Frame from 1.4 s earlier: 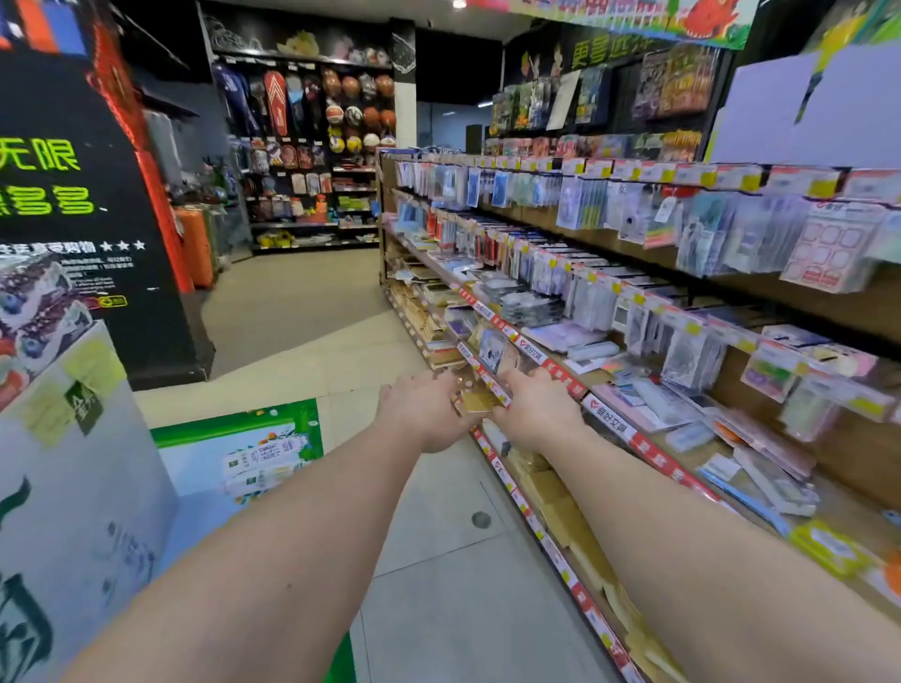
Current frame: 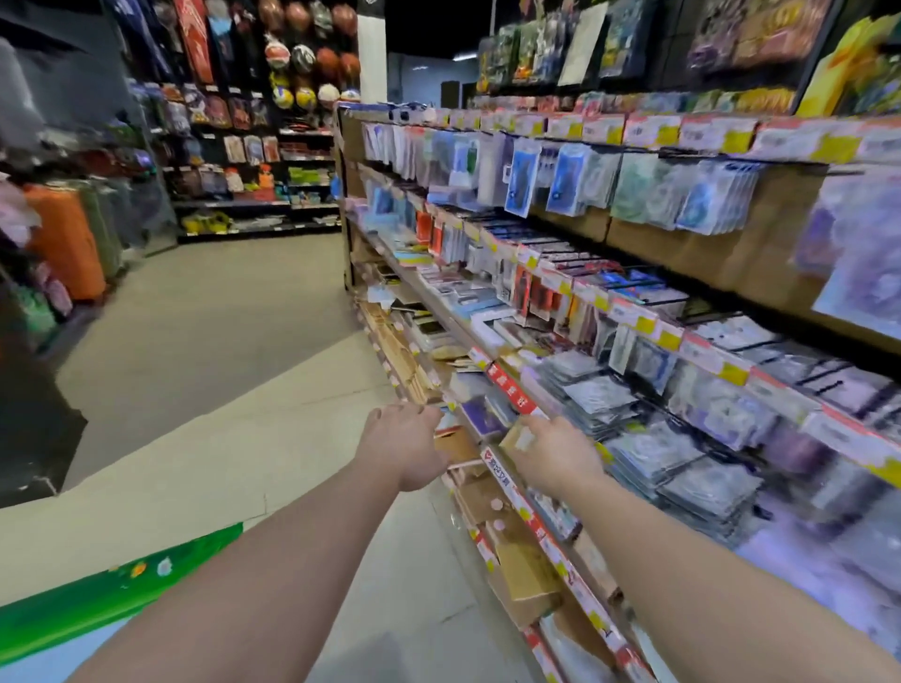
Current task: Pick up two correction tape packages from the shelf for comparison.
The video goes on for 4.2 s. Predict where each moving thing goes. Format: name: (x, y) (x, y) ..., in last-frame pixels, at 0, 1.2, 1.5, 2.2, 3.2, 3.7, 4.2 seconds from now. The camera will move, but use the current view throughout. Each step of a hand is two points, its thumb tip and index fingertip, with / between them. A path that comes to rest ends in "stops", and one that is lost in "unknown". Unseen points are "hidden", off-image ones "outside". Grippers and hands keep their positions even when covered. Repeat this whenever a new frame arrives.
white correction tape pack with navy header: hidden (569, 354) (569, 354) (567, 354) (590, 362) (580, 359) (527, 334)
white correction tape pack with navy header: hidden hidden hidden hidden (568, 361) (557, 352) (510, 331)
left hand: (453, 451)/(440, 411) (530, 338)/(531, 334) (548, 342)/(549, 345) (569, 353)/(556, 361) (571, 353)/(559, 364) (554, 357)/(548, 360) (502, 336)/(507, 337)
right hand: (514, 444)/(517, 419) (571, 354)/(588, 353) (572, 362)/(594, 365) (581, 361)/(603, 366) (594, 351)/(615, 371) (589, 354)/(599, 365) (526, 339)/(528, 341)

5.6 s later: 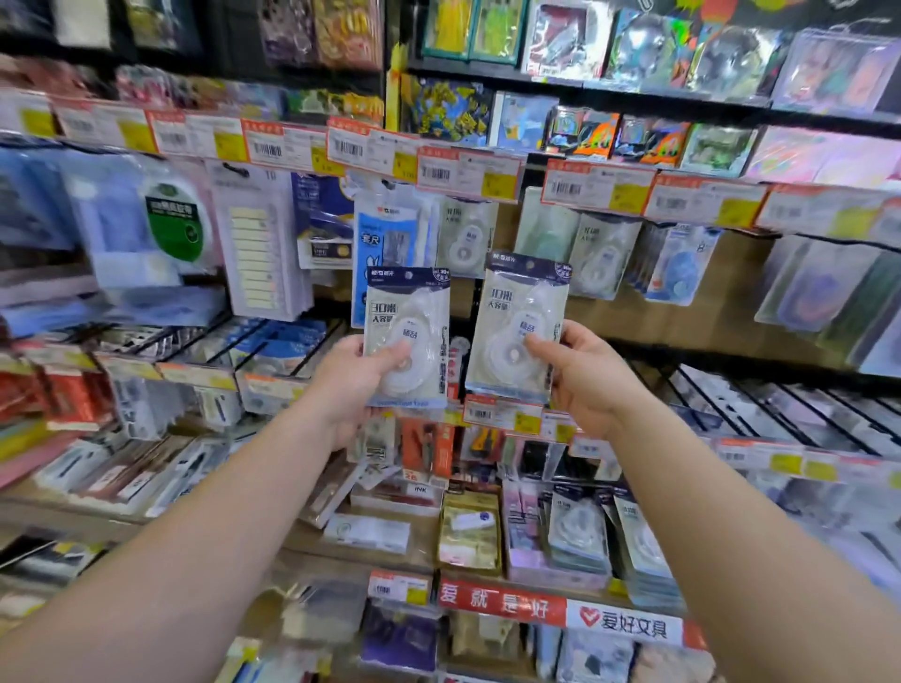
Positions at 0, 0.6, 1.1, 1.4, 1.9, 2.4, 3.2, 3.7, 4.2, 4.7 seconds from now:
white correction tape pack with navy header: (517, 330) (498, 294) (478, 264) (476, 252) (468, 261) (490, 233) hidden hidden hidden hidden
white correction tape pack with navy header: (407, 338) (412, 329) (400, 301) (396, 303) (385, 313) (440, 282) (467, 254) stops
left hand: (411, 342)/(406, 343) (421, 336)/(415, 336) (407, 307)/(400, 310) (403, 309)/(396, 313) (388, 325)/(386, 325) (439, 298)/(423, 285) (459, 263)/(457, 246) (457, 267)/(458, 252) (449, 283)/(429, 261) (453, 276)/(430, 256)
right hand: (523, 339)/(519, 330) (492, 300)/(506, 285) (484, 270)/(498, 248) (477, 253)/(485, 243) (465, 256)/(473, 248) (455, 292)/(460, 288) (481, 262)/(477, 260) (483, 264)/(475, 264) (481, 271)/(470, 273) (486, 264)/(475, 264)

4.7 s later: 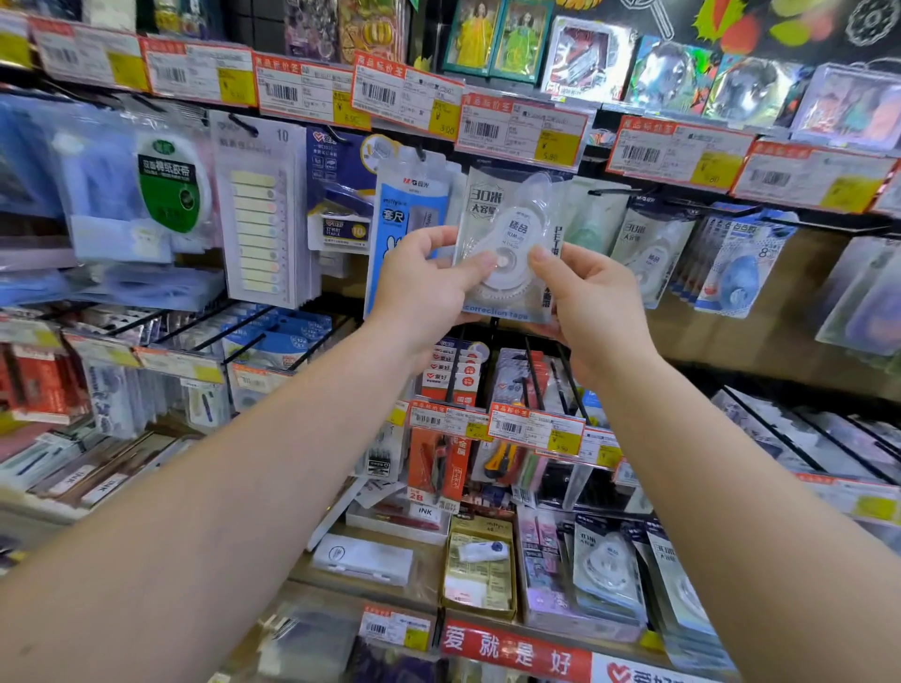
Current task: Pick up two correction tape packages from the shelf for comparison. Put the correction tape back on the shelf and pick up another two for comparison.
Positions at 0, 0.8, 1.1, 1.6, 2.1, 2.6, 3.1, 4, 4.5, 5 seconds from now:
white correction tape pack with navy header: (511, 242) (509, 233) (512, 220) (499, 239) (491, 251) stops
white correction tape pack with navy header: (607, 562) (607, 562) (607, 562) (607, 562) (607, 562) (607, 562) (607, 562) (624, 540) (656, 551) (609, 573)
white correction tape pack with navy header: hidden hidden hidden hidden hidden hidden hidden hidden (587, 556) (524, 560)
left hand: (493, 257)/(464, 235) (485, 240)/(449, 221) (489, 219)/(457, 201) (466, 248)/(475, 250) (487, 326)/(462, 306) (541, 534)/(524, 514) (588, 550)/(569, 555) (598, 516)/(598, 539) (606, 570)/(563, 569) (531, 582)/(521, 573)
right hand: (534, 244)/(519, 244) (534, 230)/(521, 238) (537, 217)/(524, 232) (518, 244)/(512, 248) (575, 326)/(578, 318) (634, 560)/(631, 566) (648, 547)/(646, 547) (643, 520)/(646, 524) (673, 534)/(681, 529) (626, 581)/(632, 584)

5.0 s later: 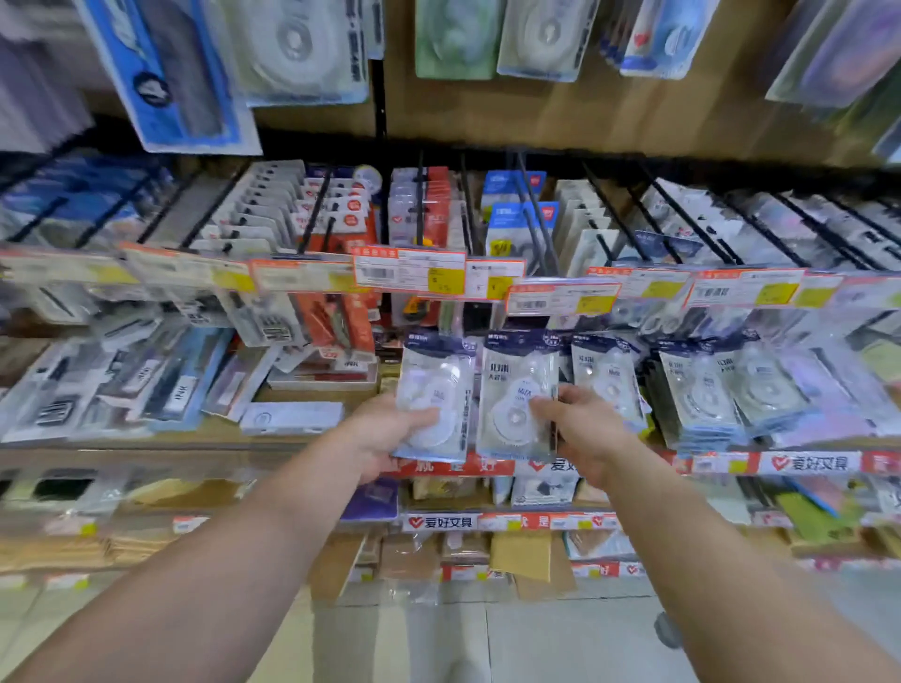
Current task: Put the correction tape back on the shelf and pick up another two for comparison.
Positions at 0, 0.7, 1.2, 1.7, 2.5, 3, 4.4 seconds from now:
white correction tape pack with navy header: (517, 396) (310, 260) outside outside outside outside outside
white correction tape pack with navy header: (435, 399) (171, 263) (118, 89) (108, 73) (111, 98) (131, 135) (217, 61)
left hand: (442, 417)/(434, 409) (141, 270)/(183, 278) (89, 93)/(127, 120) (70, 76)/(121, 101) (65, 103)/(138, 135) (85, 145)/(145, 154) (194, 98)/(182, 61)
right hand: (532, 401)/(536, 403) (346, 284)/(334, 255) (280, 12)/outside outside outside outside (214, 96)/(249, 82)

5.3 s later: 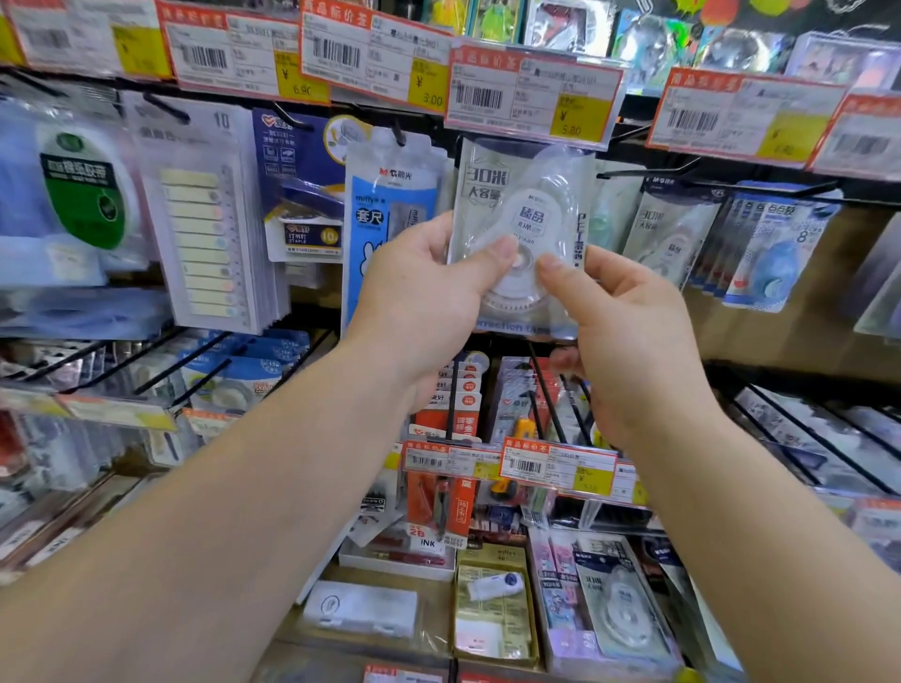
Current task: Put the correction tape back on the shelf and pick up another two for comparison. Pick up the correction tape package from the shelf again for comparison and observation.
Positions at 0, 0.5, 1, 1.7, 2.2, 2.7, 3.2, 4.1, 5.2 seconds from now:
white correction tape pack with navy header: (520, 232) (514, 247) (512, 234) (514, 237) (497, 250) stops
white correction tape pack with navy header: (621, 603) (621, 603) (621, 603) (621, 603) (621, 603) (621, 603) (621, 603) (635, 580) (811, 606)
white correction tape pack with navy header: hidden hidden hidden hidden hidden (728, 585) (728, 585) (728, 585) (707, 603)
left hand: (509, 248)/(517, 223) (497, 278)/(483, 235) (485, 257)/(468, 230) (488, 235)/(484, 227) (470, 301)/(408, 271) (543, 566)/(522, 530) (608, 611)/(581, 606) (647, 582)/(622, 591) (723, 613)/(695, 617)
right hand: (541, 256)/(528, 247) (537, 277)/(528, 260) (537, 255)/(520, 259) (542, 236)/(540, 263) (543, 305)/(552, 289) (624, 602)/(615, 601) (719, 606)/(708, 597) (708, 589)/(708, 591) (816, 605)/(823, 604)

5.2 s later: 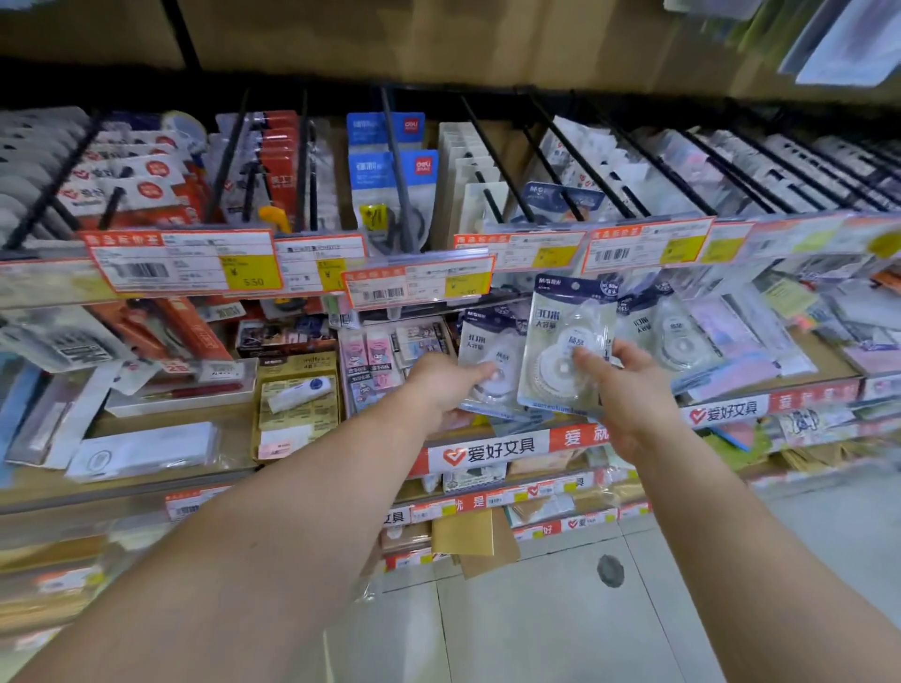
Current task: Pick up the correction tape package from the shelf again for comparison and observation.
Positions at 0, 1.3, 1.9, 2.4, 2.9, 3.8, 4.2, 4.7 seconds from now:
white correction tape pack with navy header: (567, 345) outside outside outside outside outside outside outside
white correction tape pack with navy header: (493, 360) outside outside outside outside outside outside outside
left hand: (498, 368)/(479, 375) outside outside outside outside unknown
right hand: (569, 343)/(584, 339) outside outside outside unknown

